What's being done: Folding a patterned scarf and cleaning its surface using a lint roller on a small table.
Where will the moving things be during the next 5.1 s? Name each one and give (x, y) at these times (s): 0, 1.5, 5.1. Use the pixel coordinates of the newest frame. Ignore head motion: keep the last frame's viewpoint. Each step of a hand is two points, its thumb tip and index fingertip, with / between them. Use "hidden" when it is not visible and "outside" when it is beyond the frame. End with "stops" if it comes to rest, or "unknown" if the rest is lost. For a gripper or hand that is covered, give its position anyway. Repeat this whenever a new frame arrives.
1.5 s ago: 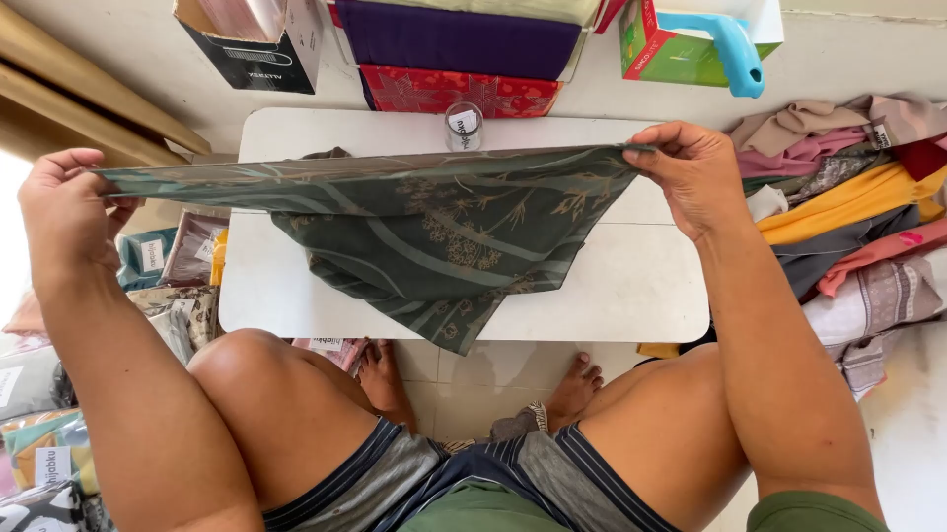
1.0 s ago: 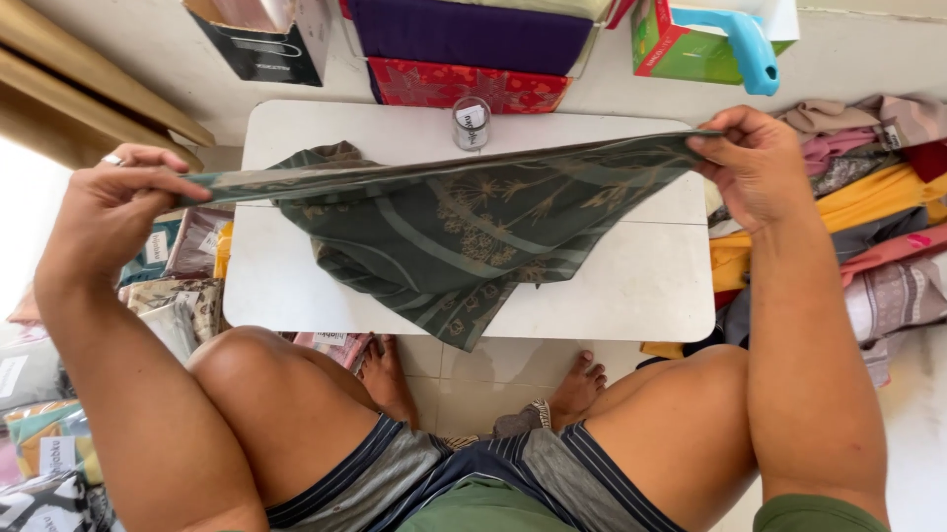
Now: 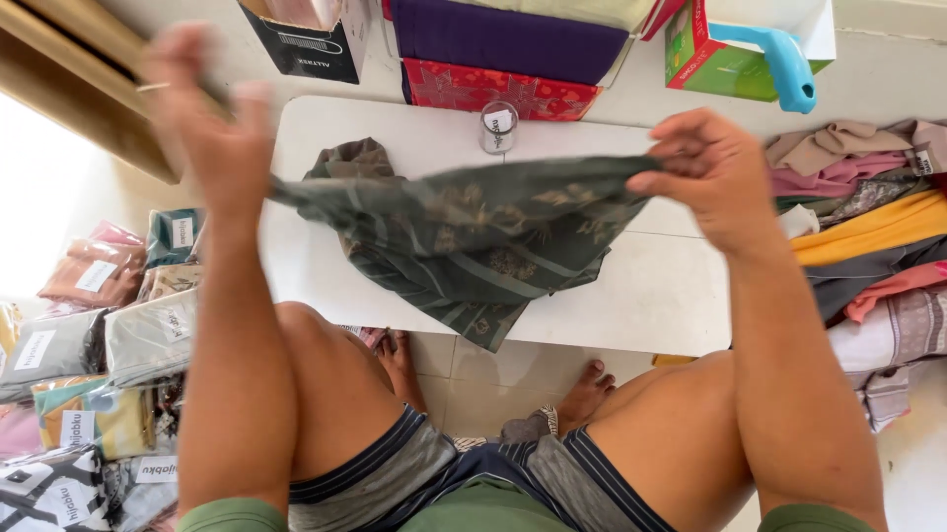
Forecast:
green and brown patterned scarf: (459, 236) (460, 252) (332, 89)
left hand: (247, 94)/(204, 27) (480, 124)/(472, 119) unknown
right hand: (640, 188)/(658, 135) (523, 204)/(542, 177) (507, 191)/(513, 187)

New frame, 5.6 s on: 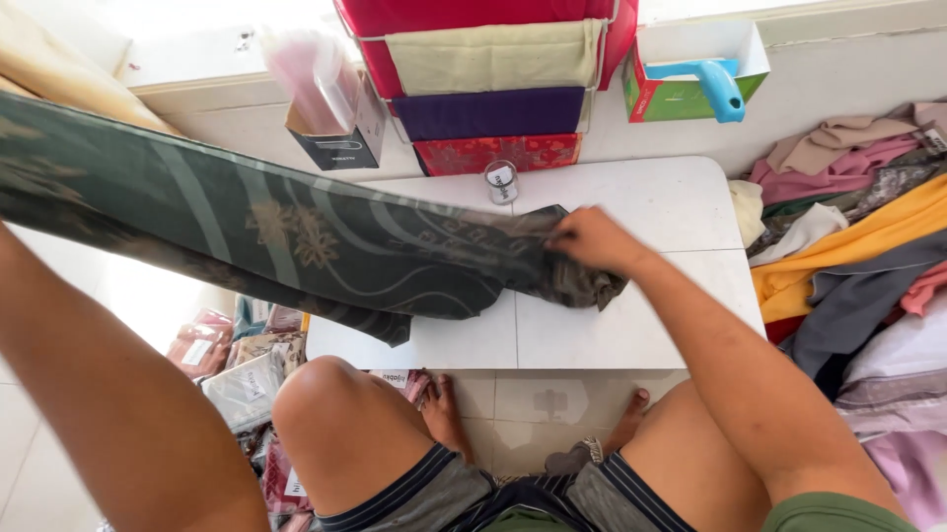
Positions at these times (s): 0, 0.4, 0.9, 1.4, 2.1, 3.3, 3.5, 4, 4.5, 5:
green and brown patterned scarf: (311, 236) (358, 253) (524, 283) (499, 279) (456, 246) (432, 237) (416, 234) (408, 228) (401, 233) (404, 236)
right hand: (559, 243)/(555, 242) (624, 236)/(636, 256) (540, 262)/(536, 257) (557, 276)/(563, 272) (528, 241)/(548, 264) (559, 282)/(554, 265) (567, 272)/(559, 246) (595, 227)/(596, 229) (629, 241)/(630, 226) (642, 219)/(648, 213)

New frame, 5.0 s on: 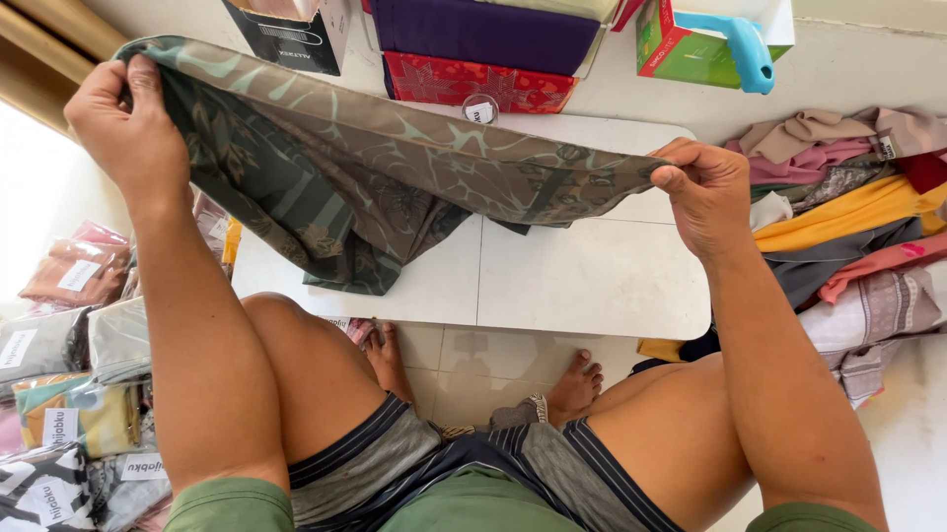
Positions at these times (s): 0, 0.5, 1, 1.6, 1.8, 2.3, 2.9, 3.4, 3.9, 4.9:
green and brown patterned scarf: (377, 170) (568, 304) (569, 255) (505, 249) (500, 250) (498, 263) (456, 243) (398, 189) (414, 207) (402, 248)
left hand: (140, 54)/(159, 73) (365, 268)/(336, 277) (260, 44)/(280, 61) (507, 210)/(499, 206) (514, 221)/(504, 212) (513, 229)/(511, 222) (301, 158)/(310, 156) outside outside (101, 37)/(111, 34)
right hand: (655, 178)/(661, 172) (836, 290)/(826, 294) (941, 130)/(894, 123) (544, 219)/(549, 224) (529, 216)/(535, 226) (570, 166)/(528, 223) (540, 289)/(569, 277) (599, 231)/(618, 188) (694, 286)/(709, 260) (669, 341)/(675, 345)

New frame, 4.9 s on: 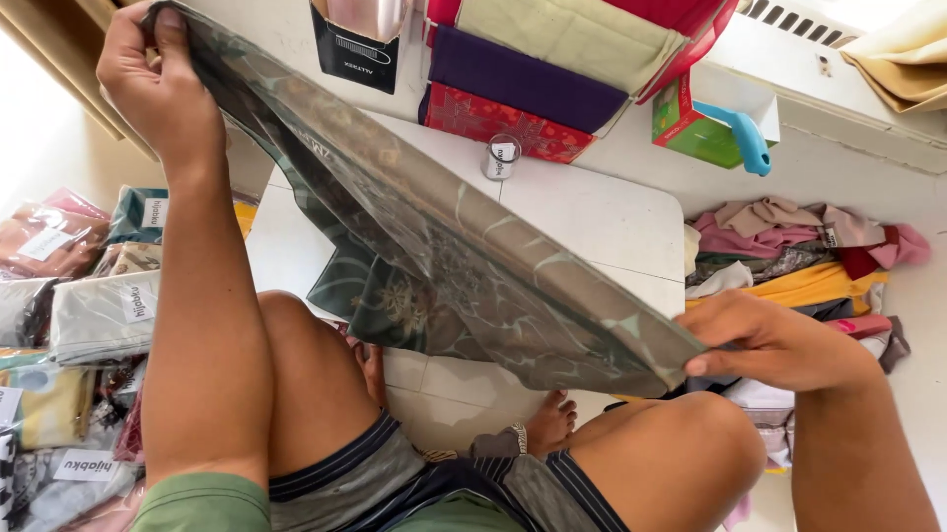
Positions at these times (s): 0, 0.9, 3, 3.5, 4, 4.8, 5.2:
green and brown patterned scarf: (444, 259) (455, 278) (492, 378) (494, 320) (495, 266) (498, 247) (498, 237)
left hand: (170, 9)/(181, 9) (189, 3)/(199, 23) (245, 166)/(230, 191) unknown
right hand: (681, 373)/(683, 377) (744, 449)/(762, 443) unknown

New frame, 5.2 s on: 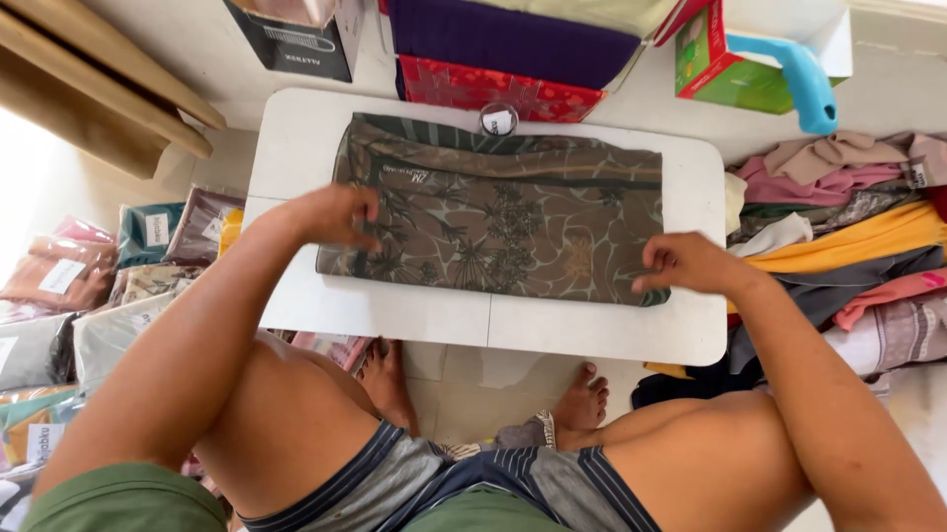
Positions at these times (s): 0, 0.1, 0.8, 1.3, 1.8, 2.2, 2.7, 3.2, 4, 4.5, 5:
green and brown patterned scarf: (500, 219) (499, 211) (505, 278) (513, 164) (498, 258) (488, 269) (493, 282) (496, 274) (479, 267) (485, 270) (487, 274)
left hand: (371, 251)/(363, 217) (358, 276)/(362, 236) (280, 191)/(283, 183) (281, 161)/(293, 157) (357, 271)/(352, 270) (366, 212)/(389, 199) (365, 227)/(379, 189) (349, 231)/(363, 221) (304, 181)/(313, 175) (307, 180)/(309, 178) (350, 245)/(359, 206)
right hand: (642, 286)/(649, 263) (624, 313)/(631, 276) (751, 243)/(737, 229) (762, 206)/(749, 184) (634, 310)/(626, 281) (624, 228)/(619, 207) (639, 244)/(639, 226) (663, 276)/(663, 268) (657, 211)/(658, 205) (661, 216)/(666, 209) (621, 268)/(619, 224)

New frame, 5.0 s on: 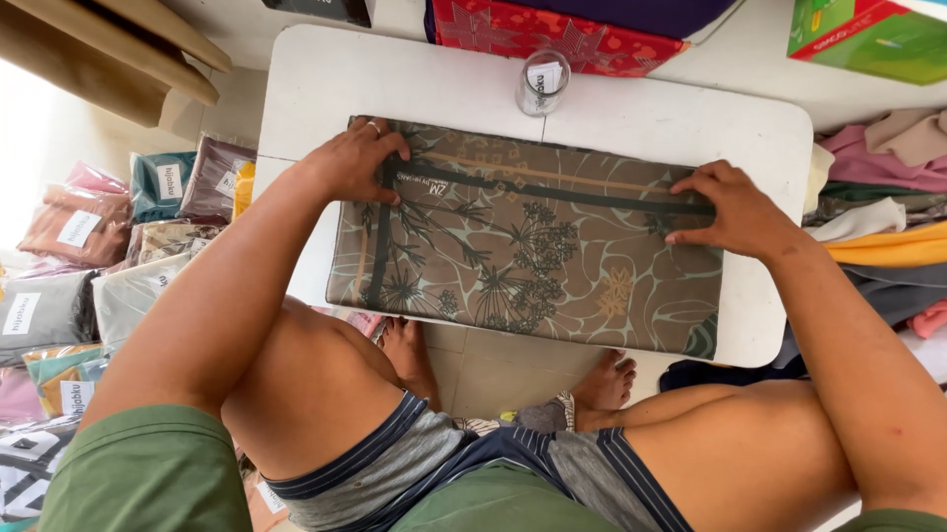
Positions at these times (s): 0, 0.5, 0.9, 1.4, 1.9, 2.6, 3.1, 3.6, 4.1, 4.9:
green and brown patterned scarf: (530, 236) (530, 230) (522, 222) (513, 214) stops
blue-handled lint roller: outside outside outside outside (731, 177) (683, 228) (678, 185) (681, 184) (687, 165) (666, 255)
left hand: (389, 196)/(401, 154) (387, 178)/(397, 132) (431, 181)/(435, 142) (417, 243)/(418, 210) (399, 177)/(400, 147) (409, 171)/(402, 145) (428, 167)/(419, 153) (420, 169)/(413, 154) (408, 180)/(400, 167) (416, 187)/(405, 175)
right hand: (676, 240)/(680, 192) (659, 231)/(664, 174) (616, 225)/(617, 179) (750, 66)/(828, 5) (745, 215)/(752, 186) (692, 242)/(698, 223) (688, 197)/(696, 177) (678, 210)/(688, 187) (681, 206)/(693, 176) (692, 274)/(700, 247)

